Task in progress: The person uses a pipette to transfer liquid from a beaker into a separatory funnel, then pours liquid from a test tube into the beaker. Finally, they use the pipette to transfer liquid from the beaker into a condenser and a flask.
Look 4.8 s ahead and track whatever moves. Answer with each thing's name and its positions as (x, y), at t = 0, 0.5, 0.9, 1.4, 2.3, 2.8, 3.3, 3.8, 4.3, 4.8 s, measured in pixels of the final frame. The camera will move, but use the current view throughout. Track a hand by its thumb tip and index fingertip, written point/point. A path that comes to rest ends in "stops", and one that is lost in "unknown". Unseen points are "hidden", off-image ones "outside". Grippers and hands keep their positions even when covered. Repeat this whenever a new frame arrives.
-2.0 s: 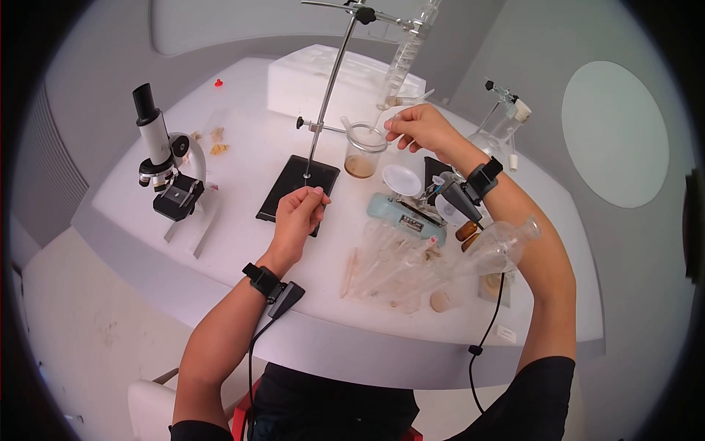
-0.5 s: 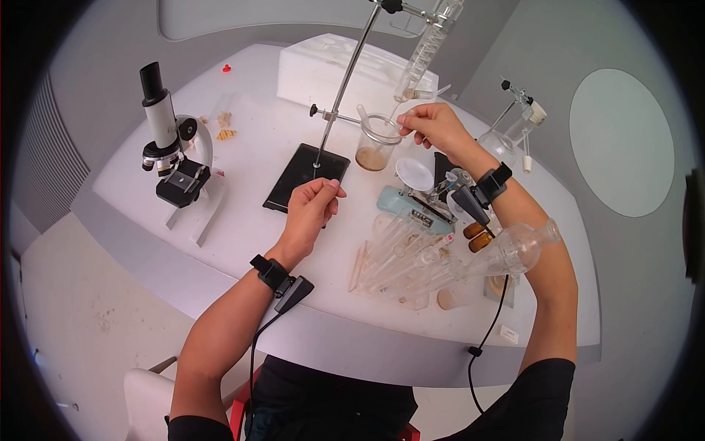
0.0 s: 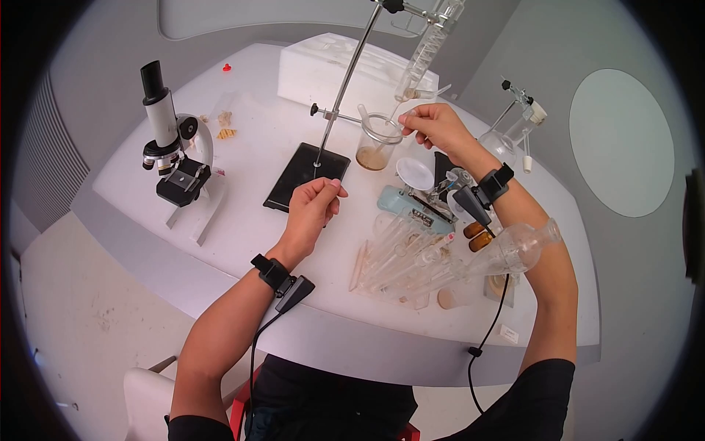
clear plastic pipette: (391, 133) (391, 132) (390, 133) (433, 119) (548, 152) (598, 214) (597, 234) (603, 233) (610, 235) (612, 235)
right hand: (402, 119)/(403, 126) (402, 120)/(403, 126) (404, 120)/(401, 126) (456, 111)/(448, 115) (592, 173)/(575, 160) (638, 246)/(626, 220) (641, 255)/(626, 230) (645, 244)/(627, 222) (650, 246)/(633, 223) (652, 246)/(635, 223)

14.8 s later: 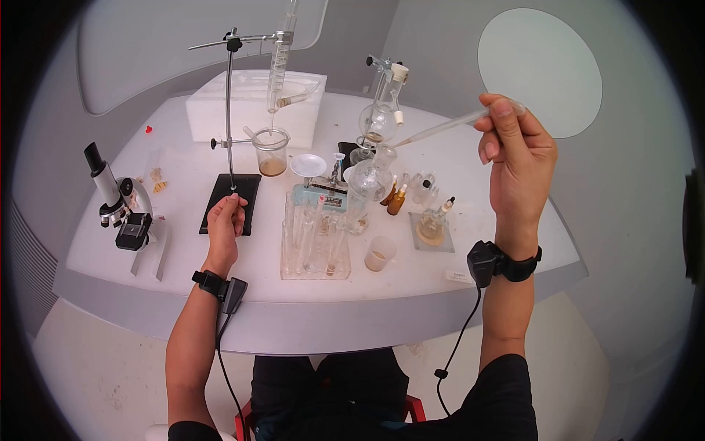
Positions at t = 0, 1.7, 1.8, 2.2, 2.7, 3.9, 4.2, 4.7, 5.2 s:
clear plastic pipette: (456, 122) (459, 121) (459, 121) (456, 124) (436, 103) (279, 139) (278, 141) stops
right hand: (504, 100)/(484, 97) (512, 97)/(489, 92) (507, 98)/(486, 94) (503, 103)/(480, 101) (480, 104)/(463, 98) (286, 121)/(284, 128) (284, 124)/(282, 130) stops

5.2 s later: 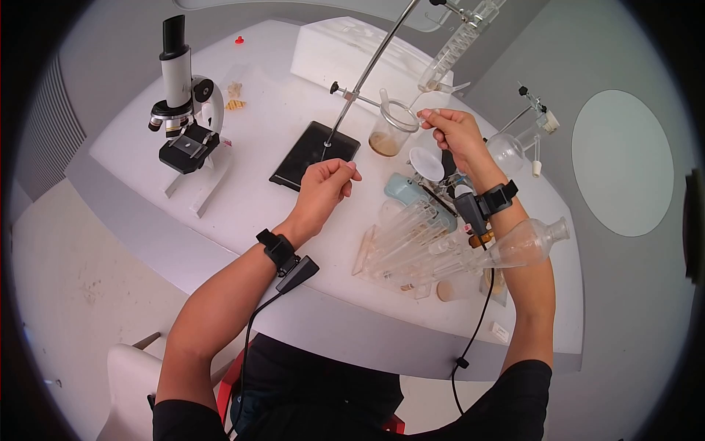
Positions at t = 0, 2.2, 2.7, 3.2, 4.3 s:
clear plastic pipette: (410, 127) (409, 127) (439, 115) (481, 119) (599, 235)
right hand: (425, 113)/(421, 120) (424, 111)/(423, 122) (466, 104)/(457, 110) (517, 121)/(503, 121) (639, 252)/(621, 238)

